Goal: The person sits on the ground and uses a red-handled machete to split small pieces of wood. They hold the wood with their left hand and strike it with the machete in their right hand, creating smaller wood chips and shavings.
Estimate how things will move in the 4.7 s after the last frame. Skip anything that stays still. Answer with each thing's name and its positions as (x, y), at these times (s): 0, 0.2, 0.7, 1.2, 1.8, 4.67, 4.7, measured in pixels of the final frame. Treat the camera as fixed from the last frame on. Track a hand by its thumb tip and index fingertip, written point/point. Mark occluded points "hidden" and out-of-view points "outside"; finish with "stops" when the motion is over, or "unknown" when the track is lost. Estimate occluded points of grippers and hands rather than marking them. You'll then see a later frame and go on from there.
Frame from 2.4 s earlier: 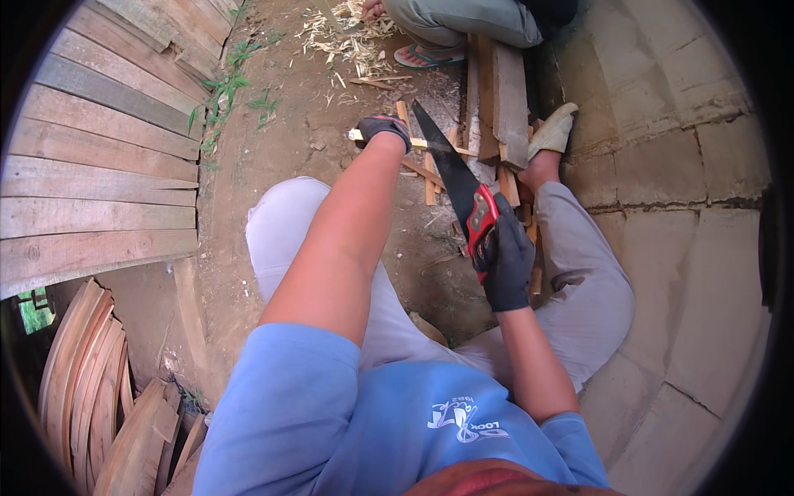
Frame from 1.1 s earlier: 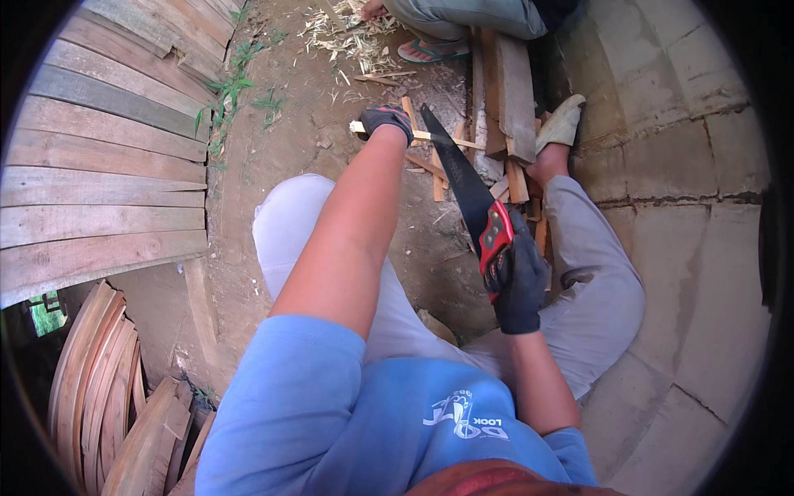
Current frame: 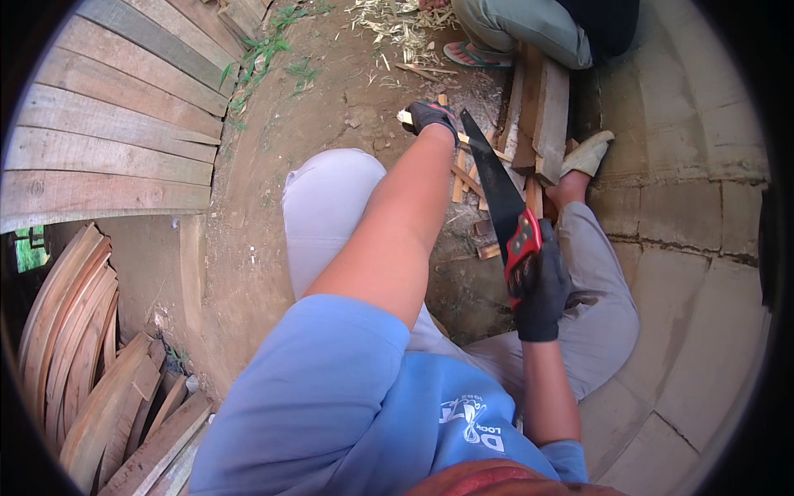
red-handled hand saw: (504, 208) (484, 131) (506, 217) (481, 135) (513, 244) (506, 198) (504, 198)
thin wooden strip: (459, 136) (420, 123) (453, 138) (448, 149) (448, 143) hidden hidden
left hand: (441, 132)/(436, 128) (448, 137)/(444, 131) (434, 132)/(429, 125) (431, 146)/(424, 140) (427, 137)/(421, 131) (518, 176)/(501, 156) (517, 177)/(500, 157)
right hand: (549, 246)/(542, 225) (518, 148)/(510, 138) (542, 260)/(539, 238) (494, 154)/(495, 142) (539, 297)/(540, 274) (499, 208)/(498, 208) (500, 209)/(499, 209)

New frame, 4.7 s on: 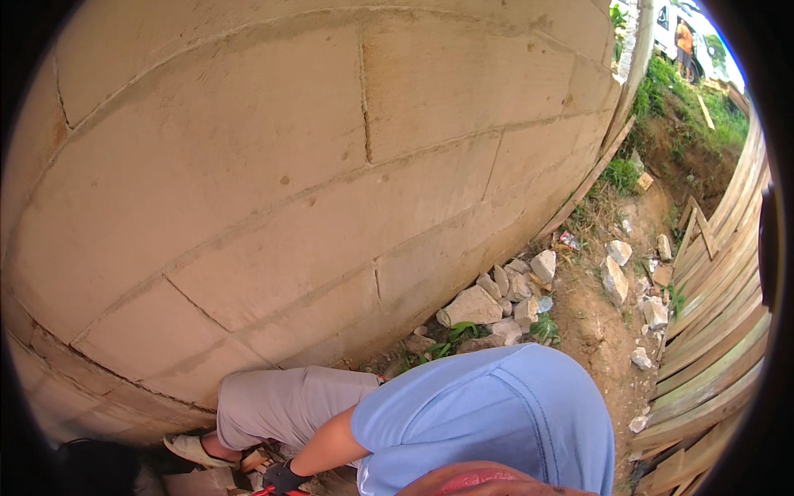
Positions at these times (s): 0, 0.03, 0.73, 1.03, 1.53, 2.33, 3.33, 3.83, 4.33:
red-handled hand saw: (267, 491) (267, 492) outside outside (249, 495) outside outside outside outside
left hand: (248, 493)/outside (249, 493)/outside outside outside outside outside outside outside outside
right hand: (275, 493)/(277, 488) (275, 492)/(277, 487) (257, 487)/(253, 487) (255, 486)/(250, 484) (253, 487)/(246, 483) outside/(248, 491) (278, 491)/(268, 487) outside/(239, 495) outside/(254, 494)

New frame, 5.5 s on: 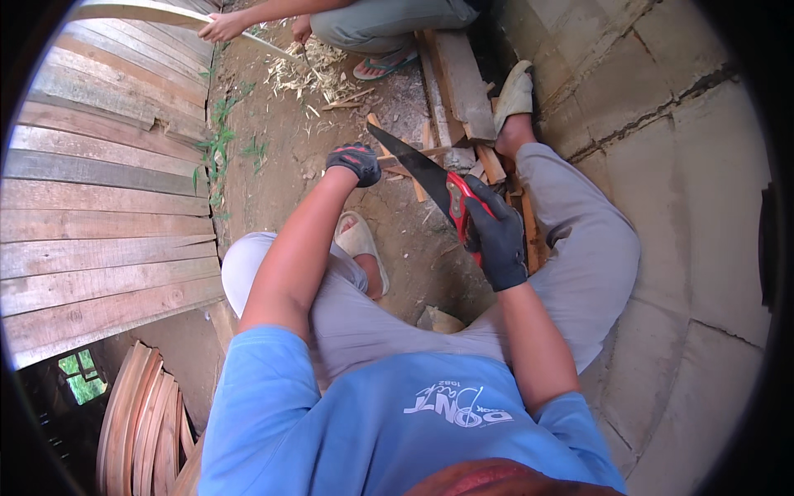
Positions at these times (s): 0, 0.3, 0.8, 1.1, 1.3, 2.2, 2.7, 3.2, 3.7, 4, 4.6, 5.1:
red-handled hand saw: (434, 184) (479, 139) (493, 232) (490, 186) stops
thin wooden strip: (391, 160) (360, 136) (392, 116) (413, 125) (453, 155) (416, 101) (431, 155) (435, 199) (444, 181) stops
short wooden strip piece: hidden hidden hidden hidden hidden (501, 186) (479, 213) (478, 191) (435, 211) stops
left hand: (372, 168)/(363, 163) (326, 163)/(322, 169) (372, 145)/(360, 162) (377, 154)/(369, 145) (405, 159)/(398, 143) (434, 110)/(413, 115) (424, 180)/(410, 173) (435, 193)/(438, 177) (429, 169)/(415, 157) (426, 156)/(418, 147) (419, 145)/(413, 131) (438, 149)/(429, 132)
right hand: (474, 203)/(471, 186) (551, 233)/(552, 189) (499, 254)/(495, 233) (481, 164)/(483, 120) (493, 166)/(497, 134) (485, 153)/(482, 159) (470, 194)/(470, 197) (471, 185)/(475, 190) (447, 224)/(457, 217) (600, 185)/(616, 158) unknown

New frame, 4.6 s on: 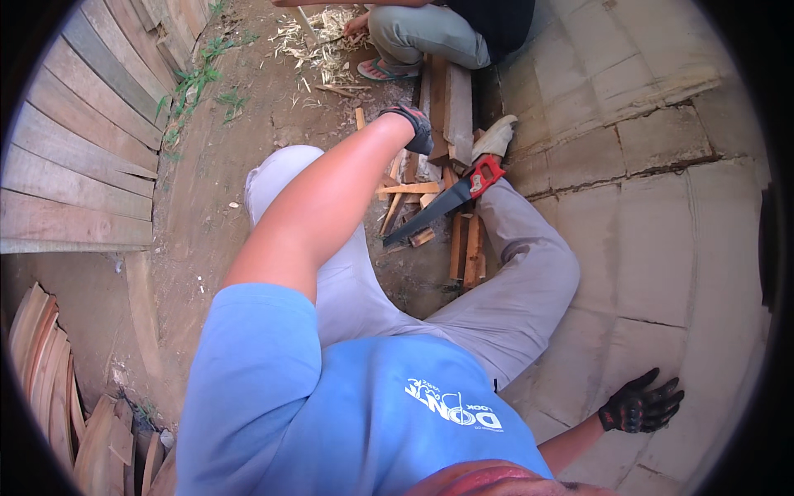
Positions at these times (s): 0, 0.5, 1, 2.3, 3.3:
left hand: (424, 147)/(417, 135) (440, 156)/(430, 140) (429, 148)/(416, 133) (424, 178)/(420, 170) (464, 210)/(453, 201)
right hand: (662, 368)/(678, 377) (662, 368)/(678, 378) (661, 367)/(677, 377) (510, 129)/(517, 119) (437, 135)/(455, 116)

